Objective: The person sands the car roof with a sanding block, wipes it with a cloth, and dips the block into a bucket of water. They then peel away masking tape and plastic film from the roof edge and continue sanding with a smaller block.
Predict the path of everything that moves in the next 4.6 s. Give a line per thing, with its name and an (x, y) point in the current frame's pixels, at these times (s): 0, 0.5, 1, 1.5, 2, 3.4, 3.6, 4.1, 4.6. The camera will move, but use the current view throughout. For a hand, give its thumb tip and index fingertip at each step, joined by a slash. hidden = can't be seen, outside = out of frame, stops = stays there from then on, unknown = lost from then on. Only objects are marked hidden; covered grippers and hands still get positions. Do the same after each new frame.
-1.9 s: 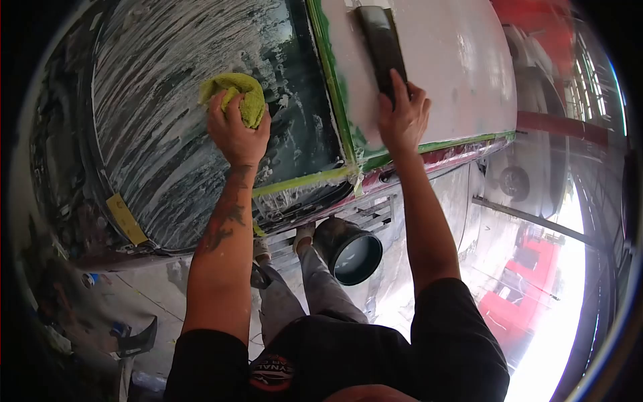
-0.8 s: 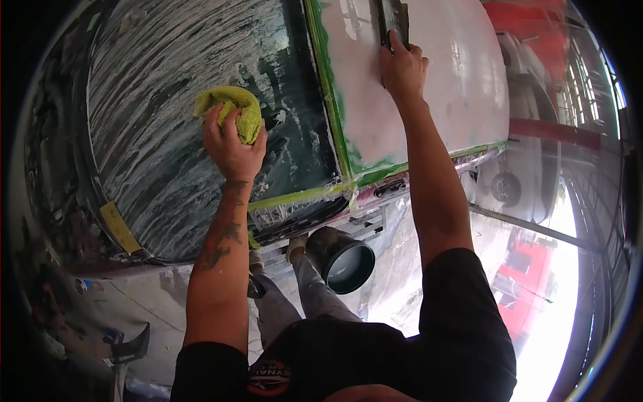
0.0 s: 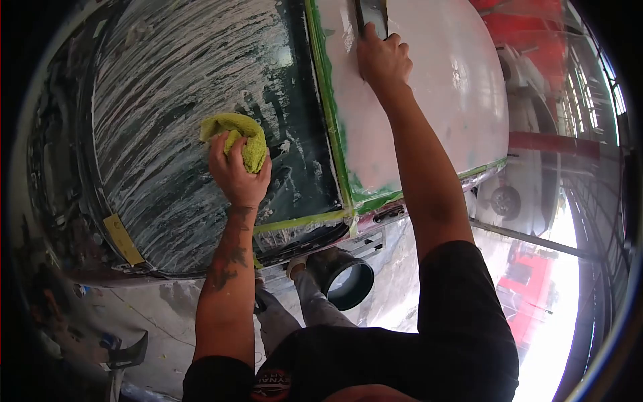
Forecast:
black sanding block with sandpaper: (373, 18) (353, 0) outside outside outside (333, 28) (348, 14) (347, 86) (359, 102)
right hand: (362, 45)/(369, 26) (344, 21)/(350, 7) (322, 2)/outside outside outside (328, 56)/(330, 30) (339, 41)/(345, 21) (345, 124)/(345, 93) (359, 144)/(361, 116)

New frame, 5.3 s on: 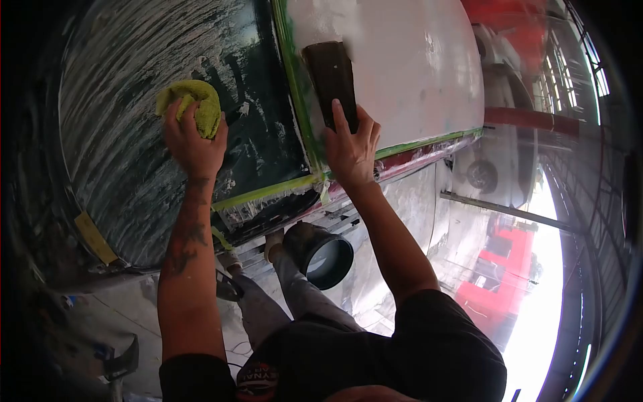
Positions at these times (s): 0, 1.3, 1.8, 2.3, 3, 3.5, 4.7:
black sanding block with sandpaper: (333, 86) (329, 92) (352, 81) (378, 85) (407, 83) (442, 89) (432, 85)
left hand: (220, 115)/(198, 101) (216, 112)/(195, 98) (215, 112)/(194, 99) (215, 111)/(192, 98) (214, 111)/(190, 97) (212, 111)/(187, 97) (211, 108)/(184, 96)
right hand: (327, 132)/(332, 102) (345, 136)/(342, 110) (352, 125)/(356, 98) (368, 120)/(383, 101) (395, 116)/(405, 98) (428, 115)/(438, 101) (418, 112)/(428, 97)

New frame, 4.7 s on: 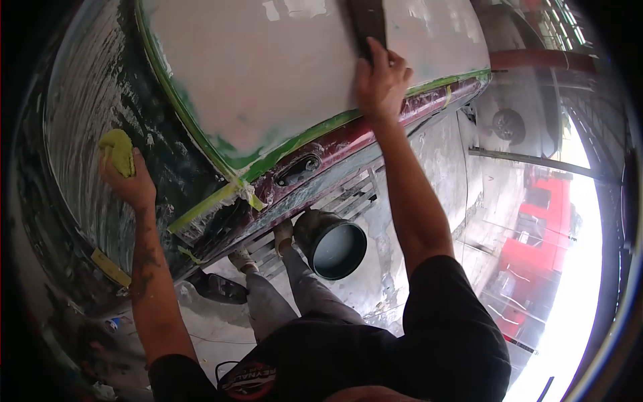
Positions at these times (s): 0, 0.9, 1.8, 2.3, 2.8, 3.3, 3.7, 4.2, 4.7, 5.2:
black sanding block with sandpaper: (369, 22) (287, 70) (328, 24) (353, 24) (414, 26) (441, 30) (415, 26) (270, 53) (266, 66) (204, 86)
yellow-green cloth: (118, 152) (366, 3) (150, 159) (151, 158) (151, 159) (148, 161) (144, 164) (149, 161) stops
left hand: (132, 148)/(109, 147) (373, 17)/outside (174, 154)/(146, 162) (176, 154)/(146, 158) (175, 153)/(143, 159) (168, 157)/(138, 163) (161, 162)/(138, 166) (169, 156)/(141, 163) (173, 156)/(144, 161) (178, 157)/(148, 160)
right hand: (362, 62)/(370, 39) (297, 99)/(281, 73) (326, 66)/(332, 37) (346, 62)/(358, 36) (403, 53)/(415, 38) (436, 45)/(444, 36) (412, 49)/(420, 31) (307, 89)/(290, 62) (304, 108)/(287, 81) (240, 129)/(215, 101)

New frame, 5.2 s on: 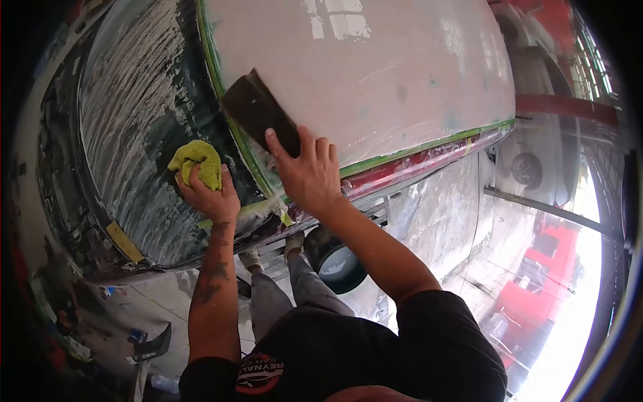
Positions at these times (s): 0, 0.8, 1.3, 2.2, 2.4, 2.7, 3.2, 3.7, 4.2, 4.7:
black sanding block with sandpaper: (261, 115) (402, 12) outside outside outside outside outside (369, 8) (389, 44) (344, 38)
left hand: (224, 166)/(195, 163) (226, 167)/(198, 164) (226, 168)/(199, 164) (226, 170)/(198, 164) (225, 173)/(198, 166) (223, 173)/(198, 166) (221, 173)/(197, 167) (217, 178)/(193, 172) stops
right hand: (287, 158)/(269, 131) (394, 30)/(403, 17) (357, 11)/outside (277, 4)/outside outside outside outside (395, 42)/(386, 17) (416, 74)/(406, 53) (381, 59)/(364, 42)

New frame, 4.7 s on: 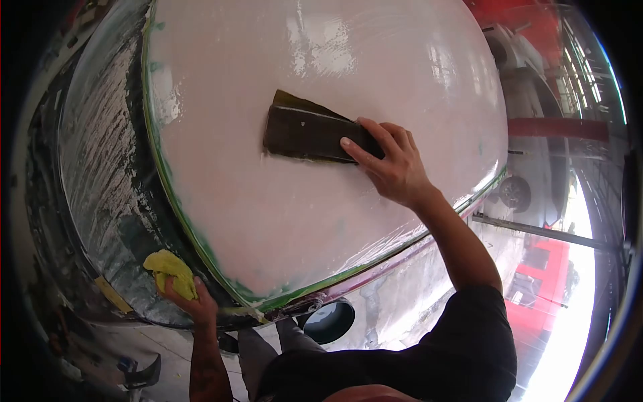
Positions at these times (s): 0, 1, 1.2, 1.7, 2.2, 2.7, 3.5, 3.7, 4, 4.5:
black sanding block with sandpaper: (318, 132) outside (206, 24) (190, 43) (198, 175) (221, 224) (255, 244) (264, 249) (278, 257) (486, 139)
yellow-green cloth: (171, 273) (172, 272) (171, 271) (172, 271) (171, 269) (171, 268) (169, 267) (170, 266) (163, 258) (338, 221)
left hand: (191, 279)/(167, 273) (198, 279)/(173, 275) (197, 278)/(172, 273) (198, 276)/(171, 272) (199, 273)/(172, 270) (197, 271)/(171, 268) (191, 266)/(160, 262) (190, 264)/(159, 262) (180, 257)/(150, 254) (350, 225)/(338, 218)
right hand: (363, 157)/(341, 141) outside (248, 41)/(226, 23) (237, 57)/(210, 42) (245, 198)/(214, 180) (268, 258)/(237, 242) (425, 191)/(441, 171) (425, 187)/(442, 169) (297, 274)/(281, 259) (478, 157)/(486, 145)

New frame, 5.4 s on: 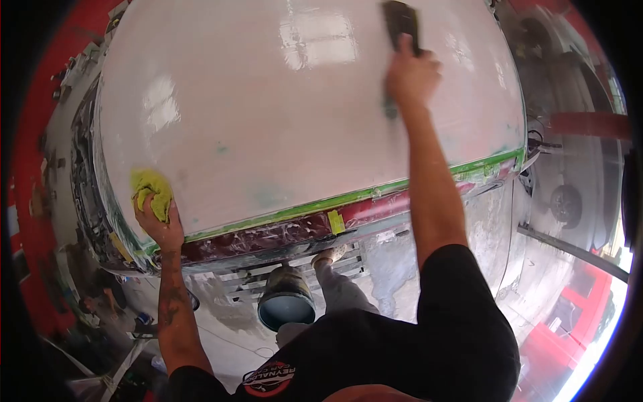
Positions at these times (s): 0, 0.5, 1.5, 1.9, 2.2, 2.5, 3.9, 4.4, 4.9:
black sanding block with sandpaper: (403, 28) outside (216, 144) outside (229, 149) outside (461, 49) (442, 70) (346, 121)
right hand: (397, 61)/(404, 45) (397, 14)/(400, 1) (262, 153)/(231, 146) outside (276, 141)/(245, 136) outside (457, 72)/(466, 60) (449, 107)/(456, 87) (389, 147)/(373, 125)

